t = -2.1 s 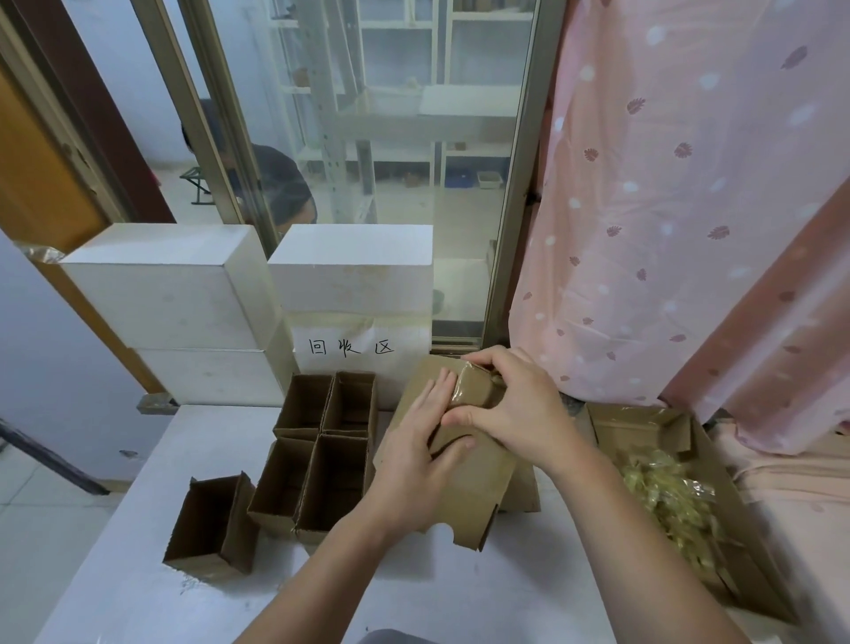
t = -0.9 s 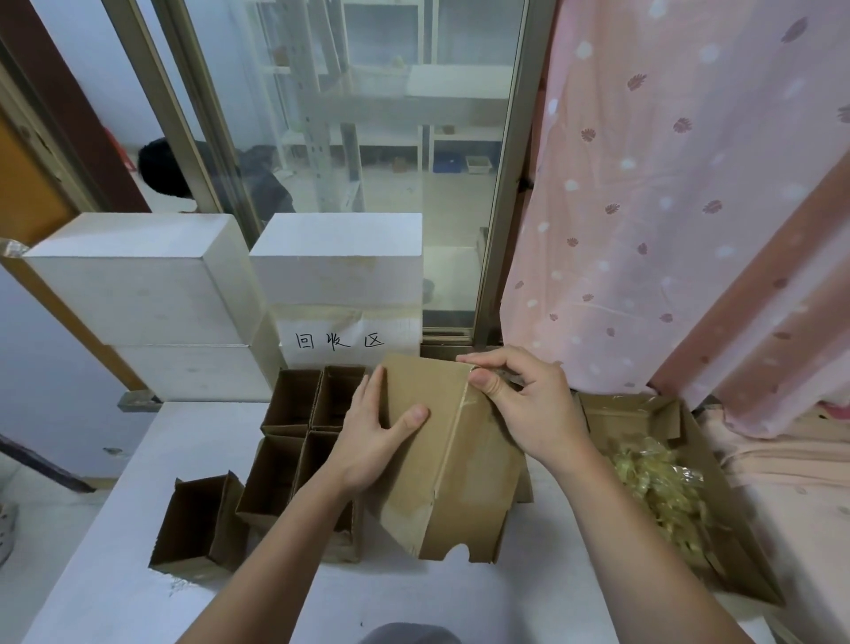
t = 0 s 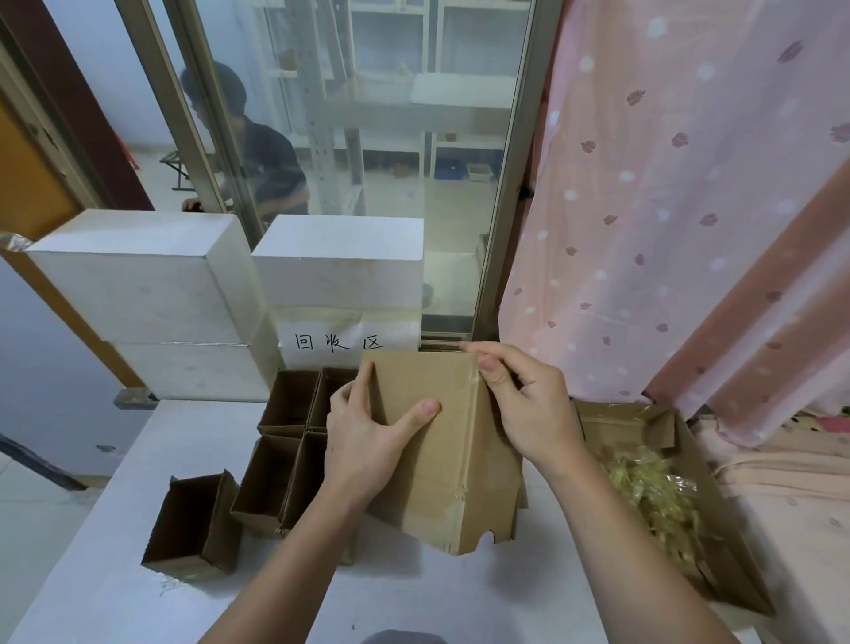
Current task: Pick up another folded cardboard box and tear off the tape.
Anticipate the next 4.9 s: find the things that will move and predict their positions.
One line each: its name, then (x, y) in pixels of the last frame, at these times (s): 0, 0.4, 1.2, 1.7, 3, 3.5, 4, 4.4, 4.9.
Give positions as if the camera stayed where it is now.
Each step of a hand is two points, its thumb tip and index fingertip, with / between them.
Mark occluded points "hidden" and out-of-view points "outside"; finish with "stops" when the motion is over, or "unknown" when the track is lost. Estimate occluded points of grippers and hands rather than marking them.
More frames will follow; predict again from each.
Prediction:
brown cardboard box with shipping label: (441, 447) (424, 445) (430, 456) (437, 463) (420, 409) (436, 403) (442, 400) (460, 413) (459, 431)
strip of yellowish clear tape: (478, 372) (490, 386) (487, 387) (472, 387) (411, 382) (434, 389) (446, 380) (453, 393) (457, 381)
left hand: (435, 400)/(366, 355) (435, 404)/(348, 348) (436, 414)/(352, 355) (428, 424)/(358, 369) (445, 417)/(410, 352) (455, 413)/(422, 347) (461, 410)/(424, 344) (461, 415)/(425, 347) (454, 422)/(429, 356)
right hand: (483, 351)/(466, 345) (462, 392)/(469, 361) (480, 375)/(473, 371) (457, 405)/(454, 370) (413, 394)/(408, 385) (447, 388)/(439, 376) (466, 375)/(455, 367) (458, 407)/(462, 328) (480, 375)/(470, 376)

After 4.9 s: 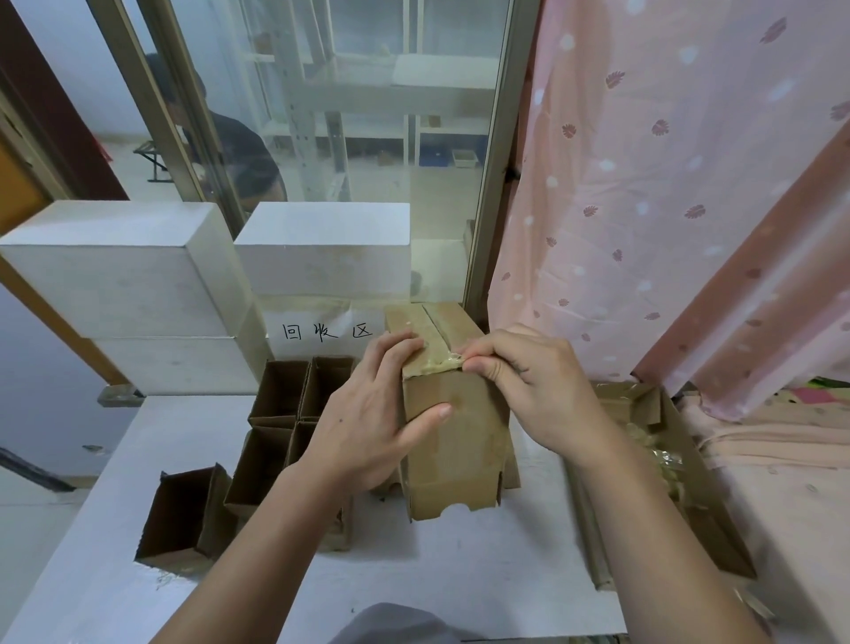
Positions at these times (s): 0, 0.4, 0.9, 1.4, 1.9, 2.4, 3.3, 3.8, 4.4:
brown cardboard box with shipping label: (452, 412) (447, 403) (451, 379) (434, 375) (430, 399) (432, 414) (456, 402) (468, 420) (487, 423)
strip of yellowish clear tape: (448, 363) (444, 360) (452, 345) (425, 339) (420, 350) (415, 351) (414, 351) (429, 374) (445, 388)
left hand: (446, 403)/(419, 339) (442, 398)/(415, 336) (434, 378)/(409, 314) (483, 410)/(360, 306) (468, 415)/(369, 316) (449, 429)/(384, 319) (460, 429)/(403, 322) (463, 447)/(412, 342) (493, 469)/(433, 351)
right hand: (471, 356)/(460, 357) (463, 364)/(453, 349) (486, 331)/(471, 335) (459, 333)/(444, 340) (446, 370)/(445, 369) (441, 381)/(438, 378) (445, 355)/(444, 365) (457, 387)/(435, 366) (458, 399)/(453, 400)

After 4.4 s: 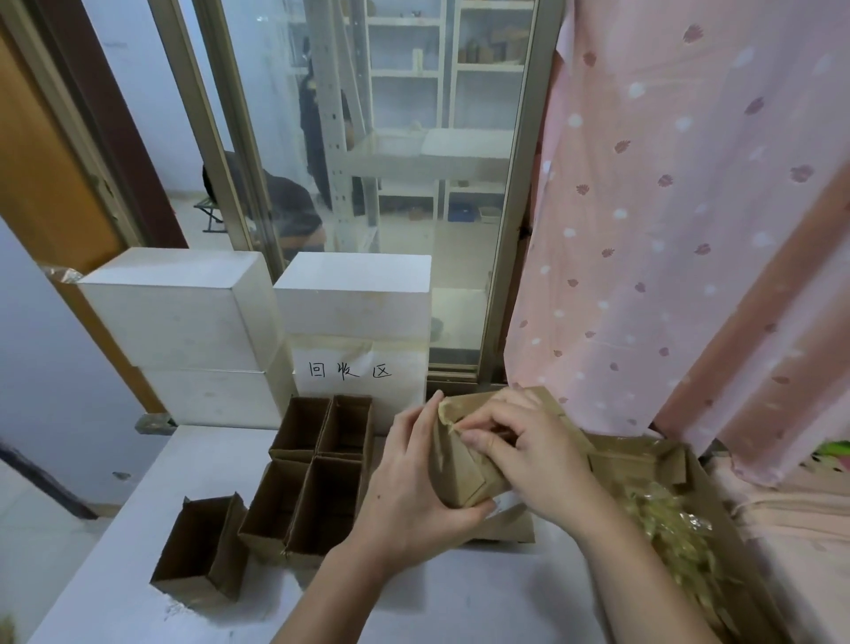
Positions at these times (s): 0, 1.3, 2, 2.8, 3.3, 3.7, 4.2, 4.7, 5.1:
brown cardboard box with shipping label: (489, 458) (504, 475) (507, 488) (494, 461) (485, 464) (475, 459) (488, 458) (486, 432) (490, 433)
strip of yellowish clear tape: (450, 422) (462, 450) (464, 444) (482, 417) (506, 402) (494, 412) (520, 416) (509, 403) (523, 397)
left hand: (494, 505)/(442, 387) (487, 522)/(429, 407) (490, 524)/(457, 424) (490, 495)/(463, 412) (485, 496)/(465, 412) (482, 494)/(457, 412) (493, 508)/(471, 423) (491, 492)/(471, 409) (491, 492)/(464, 408)
right hand: (463, 434)/(457, 434) (456, 445)/(452, 440) (466, 438)/(458, 434) (482, 423)/(466, 421) (496, 410)/(487, 394) (485, 421)/(486, 388) (511, 418)/(525, 412) (505, 408)/(512, 413) (520, 408)/(517, 402)

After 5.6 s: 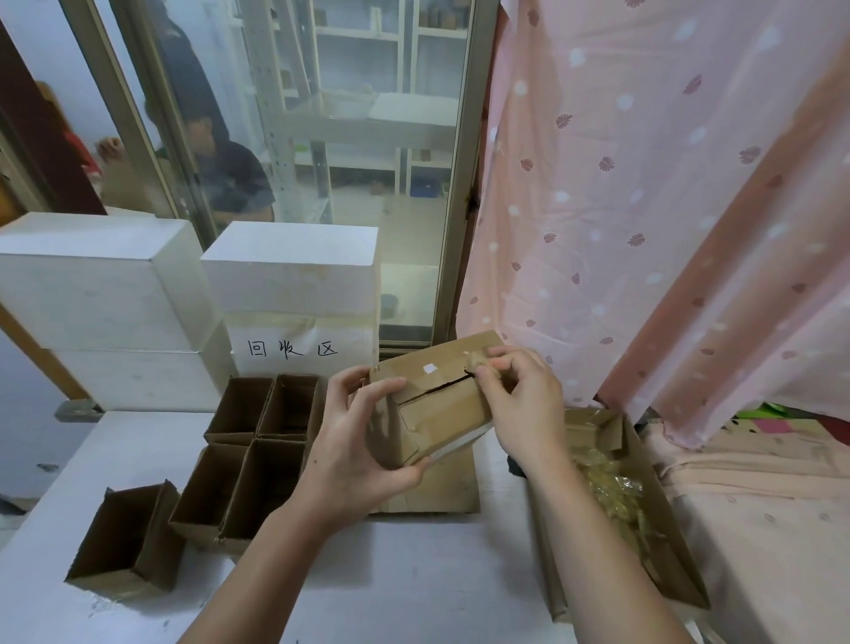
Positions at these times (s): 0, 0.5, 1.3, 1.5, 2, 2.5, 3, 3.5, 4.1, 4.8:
brown cardboard box with shipping label: (433, 405) (435, 407) (435, 432) (425, 443) (422, 436) (426, 434) (426, 442) (428, 465) (429, 476) (410, 471)
strip of yellowish clear tape: (475, 363) (476, 365) (503, 373) (474, 376) (459, 382) (470, 378) (464, 372) (455, 369) (443, 369) (417, 365)
left hand: (426, 469)/(404, 385) (424, 469)/(398, 386) (418, 461)/(400, 385) (438, 467)/(429, 370) (441, 453)/(412, 360) (446, 460)/(419, 372) (449, 447)/(415, 359) (438, 450)/(409, 364) (435, 452)/(410, 374) (406, 451)/(388, 370)
right hand: (484, 363)/(487, 375) (481, 368)/(481, 355) (504, 374)/(510, 381) (473, 385)/(480, 390) (448, 406)/(461, 356) (488, 387)/(479, 393) (480, 382)/(480, 393) (466, 402)/(472, 388) (471, 385)/(469, 393) (462, 379)/(445, 375)

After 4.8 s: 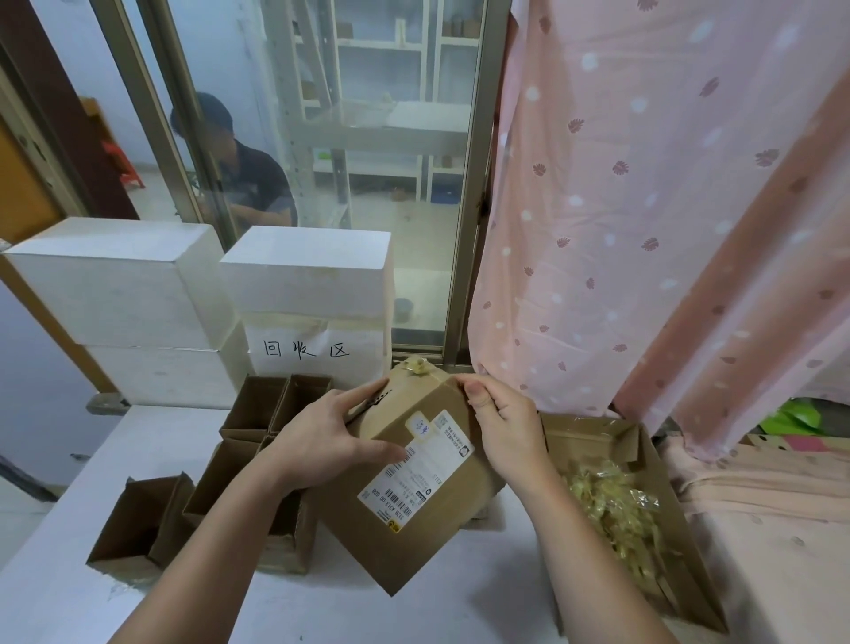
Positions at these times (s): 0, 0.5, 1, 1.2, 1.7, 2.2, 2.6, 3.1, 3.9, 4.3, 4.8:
brown cardboard box with shipping label: (409, 471) (413, 486) (400, 489) (401, 498) (404, 503) (416, 490) (415, 488) (383, 487) (344, 477) (362, 473) (370, 486)
strip of yellowish clear tape: (420, 367) (408, 384) (408, 391) (409, 394) (420, 402) (431, 400) (434, 404) (416, 422) (411, 441) (425, 414) (415, 427)
left hand: (405, 451)/(392, 372) (442, 442)/(398, 378) (429, 455)/(395, 381) (428, 457)/(398, 384) (440, 471)/(406, 391) (445, 473)/(415, 389) (437, 481)/(425, 389) (412, 492)/(409, 393) (374, 509)/(389, 400) (383, 504)/(400, 399) (381, 515)/(401, 411)
right hand: (464, 382)/(447, 378) (458, 387)/(449, 393) (458, 394)/(451, 400) (430, 420)/(425, 390) (453, 408)/(441, 409) (457, 406)/(450, 410) (467, 395)/(462, 408) (443, 447)/(422, 411) (419, 448)/(397, 428) (425, 413)/(427, 416) (413, 443)/(397, 404)

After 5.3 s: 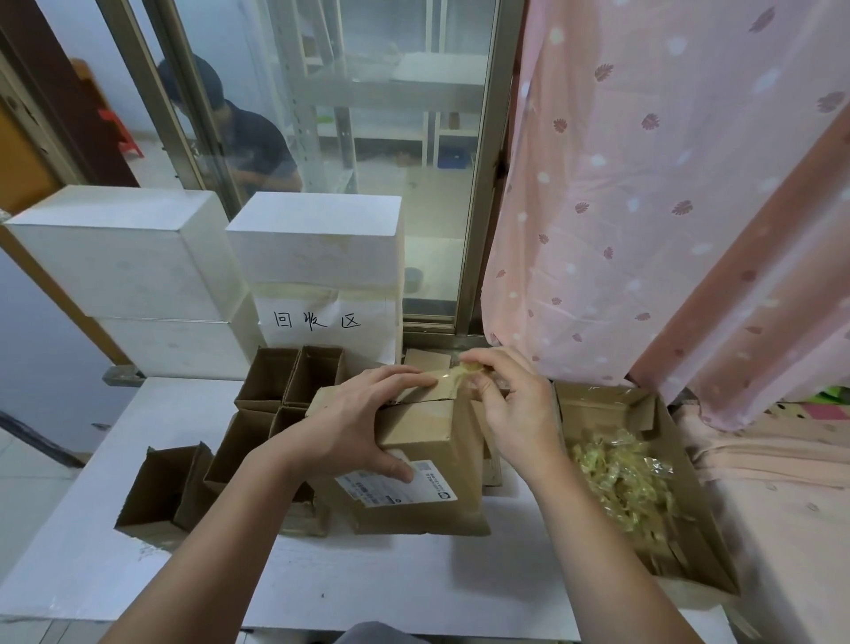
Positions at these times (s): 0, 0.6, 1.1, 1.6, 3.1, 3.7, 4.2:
brown cardboard box with shipping label: (402, 451) (389, 446) (389, 434) (399, 428) (410, 427) (412, 421) (433, 431)
strip of yellowish clear tape: (461, 374) (451, 388) (465, 383) (453, 382) (473, 376) (500, 387) (586, 453)
left hand: (415, 473)/(434, 375) (413, 476)/(431, 383) (416, 470)/(430, 370) (454, 474)/(423, 366) (459, 495)/(450, 378) (472, 482)/(459, 375) (505, 485)/(493, 390)
right hand: (478, 375)/(459, 359) (447, 396)/(451, 347) (453, 390)/(454, 379) (446, 398)/(445, 365) (472, 375)/(467, 367) (494, 396)/(514, 375) (580, 453)/(590, 447)

